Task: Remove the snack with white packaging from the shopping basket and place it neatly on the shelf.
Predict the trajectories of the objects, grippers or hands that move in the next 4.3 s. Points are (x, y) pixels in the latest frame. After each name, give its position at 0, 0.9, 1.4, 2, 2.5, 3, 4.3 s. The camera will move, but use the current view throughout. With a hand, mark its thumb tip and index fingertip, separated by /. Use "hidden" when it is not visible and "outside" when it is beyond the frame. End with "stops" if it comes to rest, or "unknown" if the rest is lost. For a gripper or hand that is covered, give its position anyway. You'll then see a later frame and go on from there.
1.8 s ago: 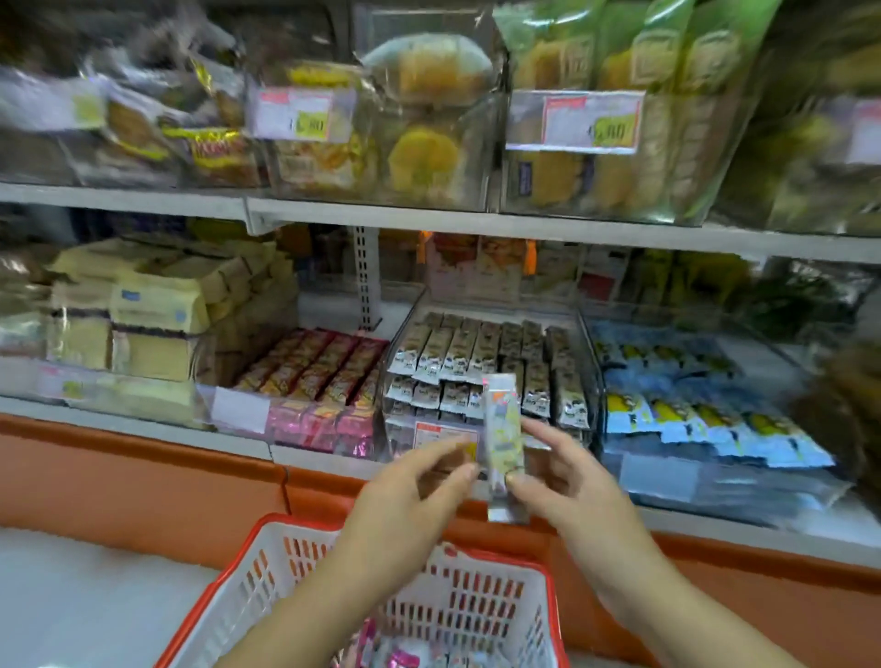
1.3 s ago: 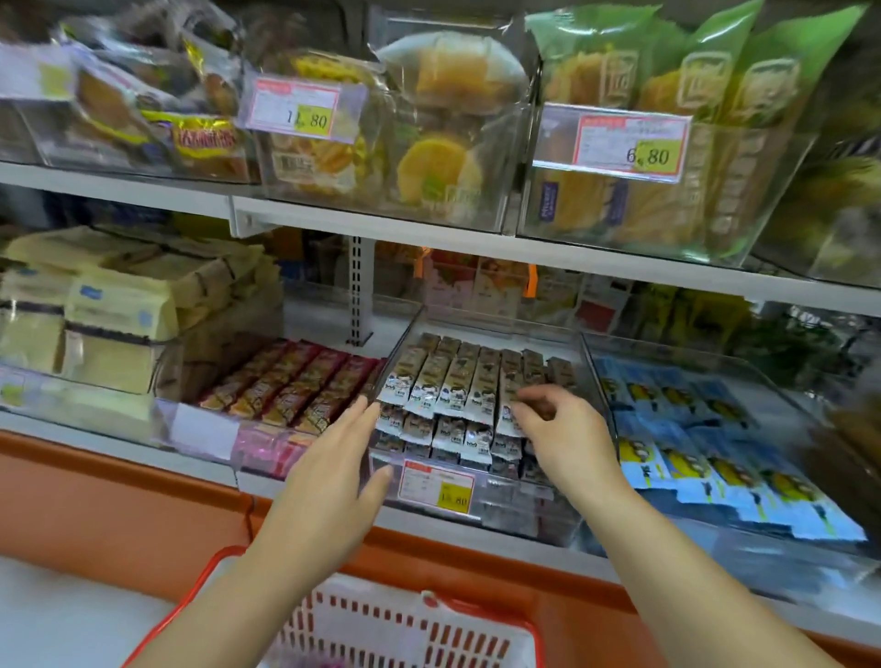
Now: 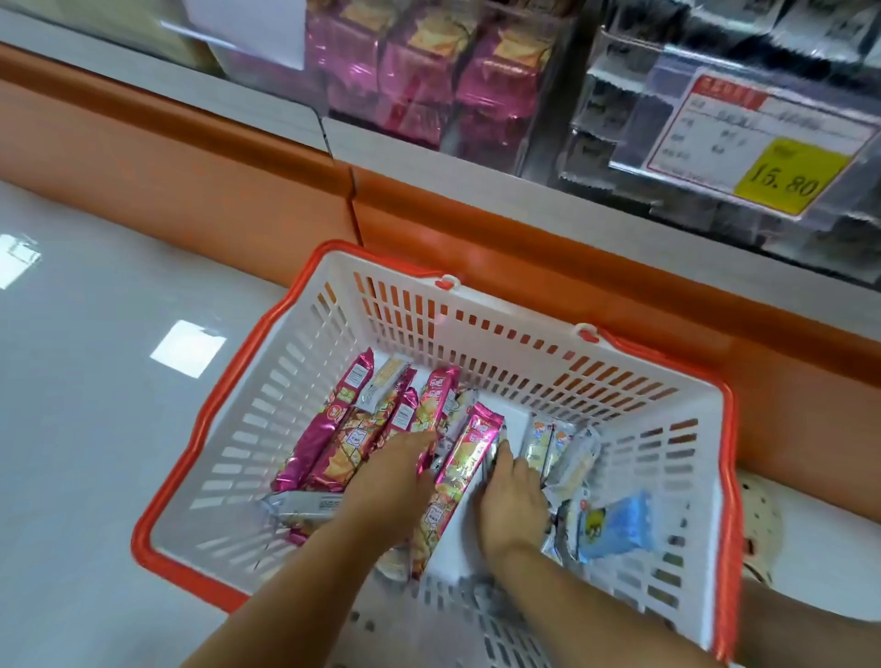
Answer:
white snack packet: (493, 455) (731, 469) outside outside stops
white snack packet: hidden hidden hidden hidden (539, 446) (514, 450) hidden
left hand: (429, 463)/(434, 420) (711, 416)/(666, 361) outside (583, 287)/(634, 177) (416, 485)/(424, 425) (426, 474)/(427, 417) unknown
right hand: (496, 478)/(505, 445) (706, 578)/(765, 507) outside (854, 301)/(855, 186) (508, 474)/(542, 451) (497, 474)/(516, 481) unknown

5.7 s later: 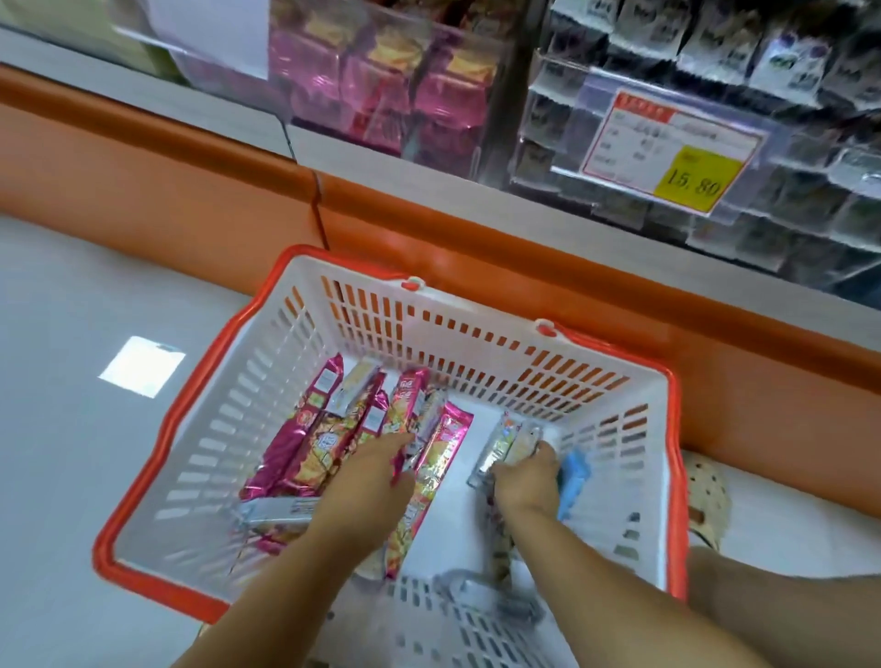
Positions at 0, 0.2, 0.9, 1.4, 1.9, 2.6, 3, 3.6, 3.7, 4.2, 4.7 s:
white snack packet: (522, 448) (502, 446) (536, 454) outside outside outside stops
white snack packet: hidden hidden (514, 515) (514, 515) (514, 515) (514, 515) (514, 515) (488, 440) (485, 446) (511, 491) hidden
left hand: (408, 465)/(409, 424) (425, 463)/(426, 422) (516, 411)/(516, 396) (871, 263)/(833, 207) outside (473, 99)/outside (426, 466)/(426, 417) (408, 469)/(411, 434) (407, 471)/(409, 436) (490, 453)/(490, 437) (677, 364)/(684, 321)
right hand: (505, 463)/(529, 449) (510, 461)/(499, 459) (568, 467)/(527, 447) outside/(876, 178) outside outside (517, 445)/(514, 436) (473, 464)/(496, 458) (477, 471)/(492, 469) (482, 493)/(499, 463) (660, 418)/(675, 352)

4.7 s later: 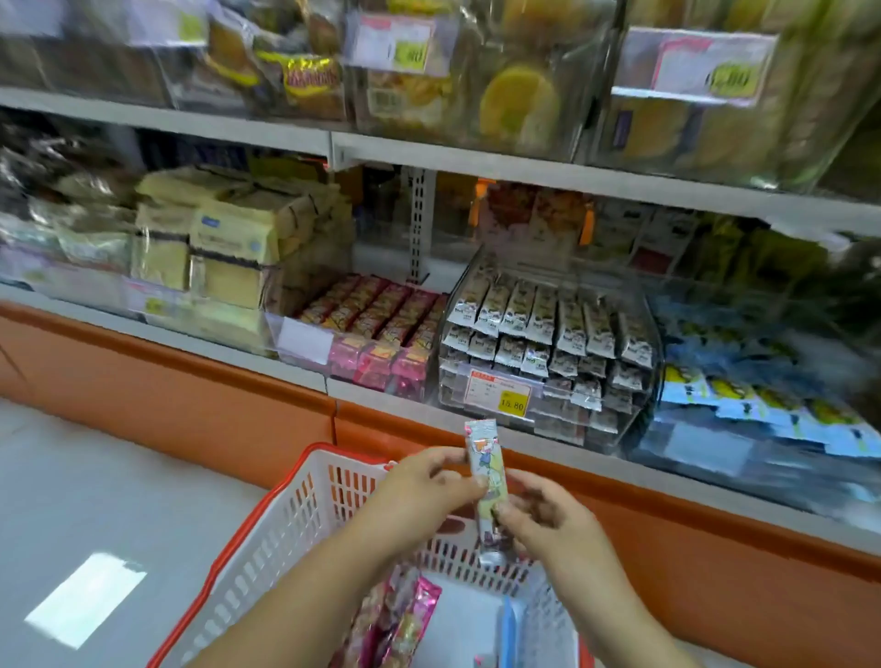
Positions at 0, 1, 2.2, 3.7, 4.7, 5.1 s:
white snack packet: (489, 492) (506, 258) hidden (508, 263) stops
white snack packet: hidden hidden (479, 652) (528, 405) (537, 262) (531, 264)
left hand: (488, 464)/(494, 448) (450, 346)/(432, 292) (389, 631)/(385, 596) (495, 386)/(488, 368) (460, 340)/(446, 284) (457, 343)/(451, 288)
right hand: (497, 496)/(500, 464) (512, 257)/(526, 255) (474, 667)/(490, 655) (550, 448)/(545, 419) (538, 253)/(546, 262) (543, 255)/(534, 243)

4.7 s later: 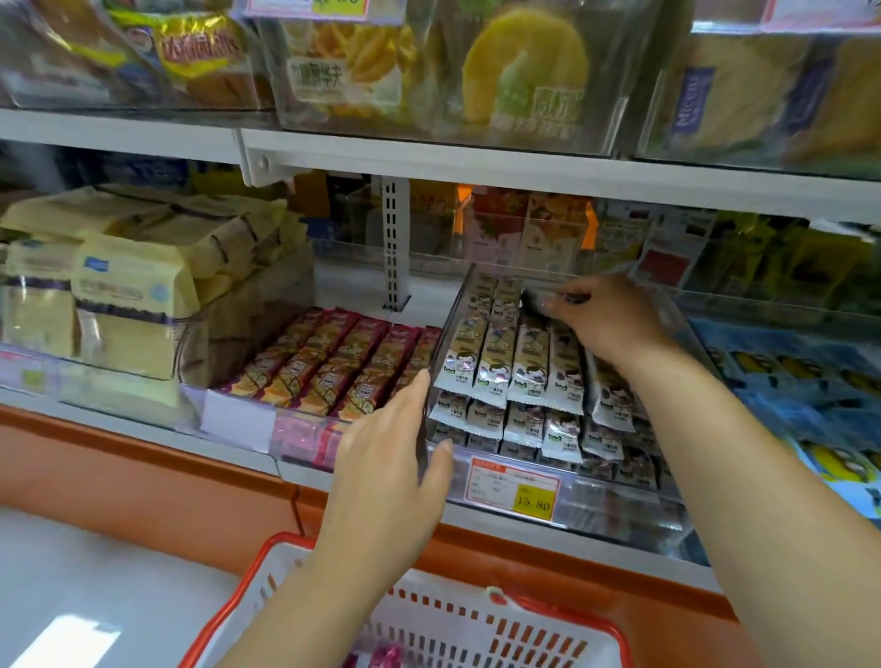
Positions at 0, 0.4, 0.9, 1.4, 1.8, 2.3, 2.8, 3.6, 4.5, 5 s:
white snack packet: hidden hidden outside outside outside outside outside (565, 309) hidden hidden
left hand: (452, 432)/(426, 352) (448, 437)/(433, 358) outside/(410, 662) outside outside outside outside (474, 446)/(415, 346) outside outside
right hand: (545, 293)/(556, 302) (552, 294)/(537, 278) (461, 621)/(436, 598) outside outside outside (586, 658)/(615, 560) (553, 297)/(575, 290) outside outside

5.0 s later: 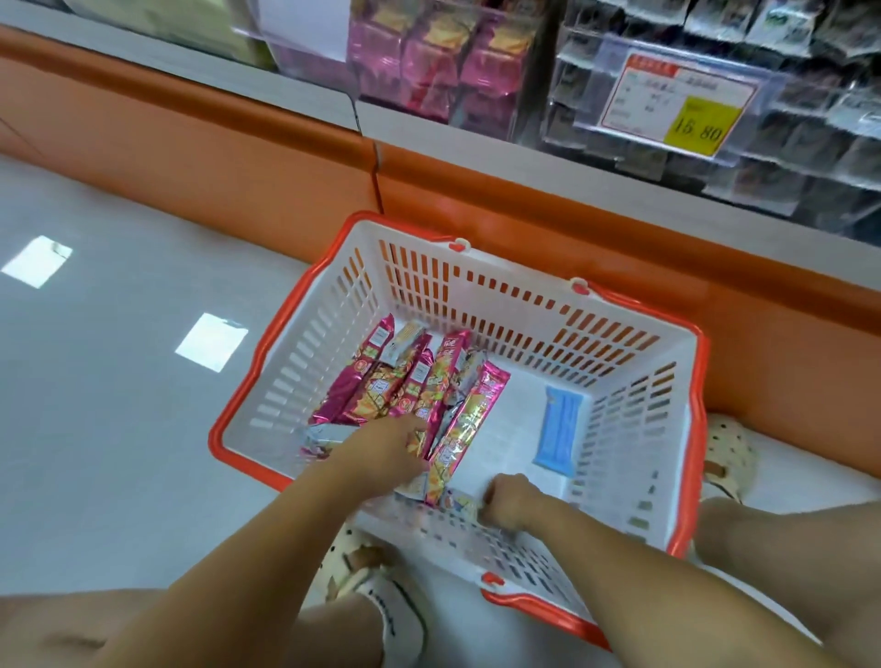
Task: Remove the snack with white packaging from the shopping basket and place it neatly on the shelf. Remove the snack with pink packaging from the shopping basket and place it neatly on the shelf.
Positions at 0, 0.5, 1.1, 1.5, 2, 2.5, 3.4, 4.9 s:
white snack packet: (465, 505) (521, 443) outside outside outside hidden hidden outside
pink snack packet: (465, 430) (465, 430) (465, 430) (465, 430) (465, 430) (465, 430) (464, 424) outside
left hand: (429, 460)/(427, 418) (505, 406)/(497, 395) (708, 49)/outside outside (606, 64)/outside (459, 301)/(471, 243) (412, 423)/(415, 395) outside
right hand: (485, 516)/(492, 512) (526, 445)/(529, 428) outside outside outside (686, 85)/(650, 31) (458, 429)/(455, 430) outside

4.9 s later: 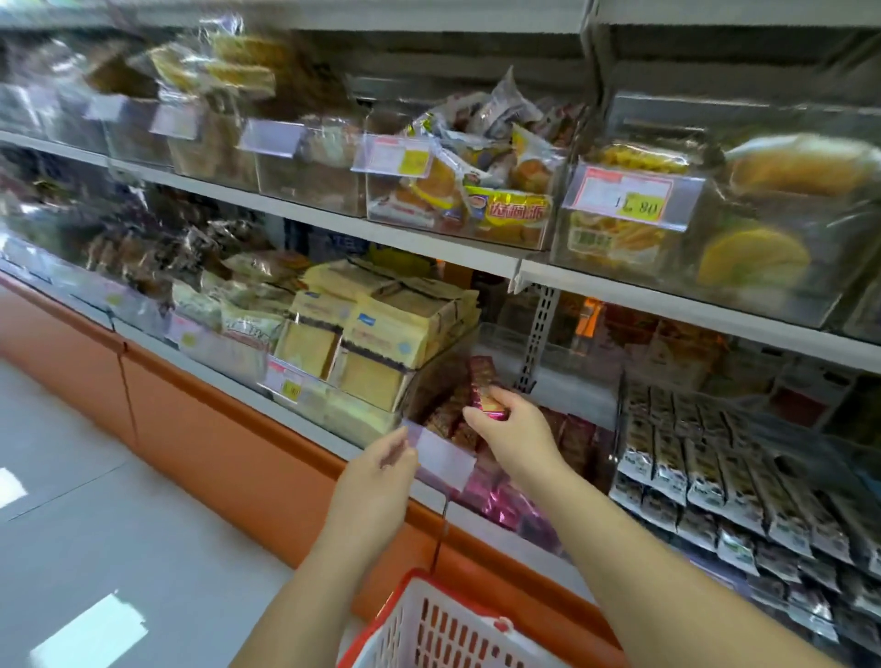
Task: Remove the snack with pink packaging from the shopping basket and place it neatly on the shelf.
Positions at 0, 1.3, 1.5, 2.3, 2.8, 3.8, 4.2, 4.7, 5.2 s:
pink snack packet: (486, 388) (453, 402) stops
pink snack packet: hidden outside outside outside (531, 454) (480, 401) stops
left hand: (408, 440)/(407, 415) outside outside outside (506, 470)/(523, 467) outside outside outside outside
right hand: (459, 401)/(481, 381) outside outside outside (524, 522)/(529, 463) outside outside outside outside

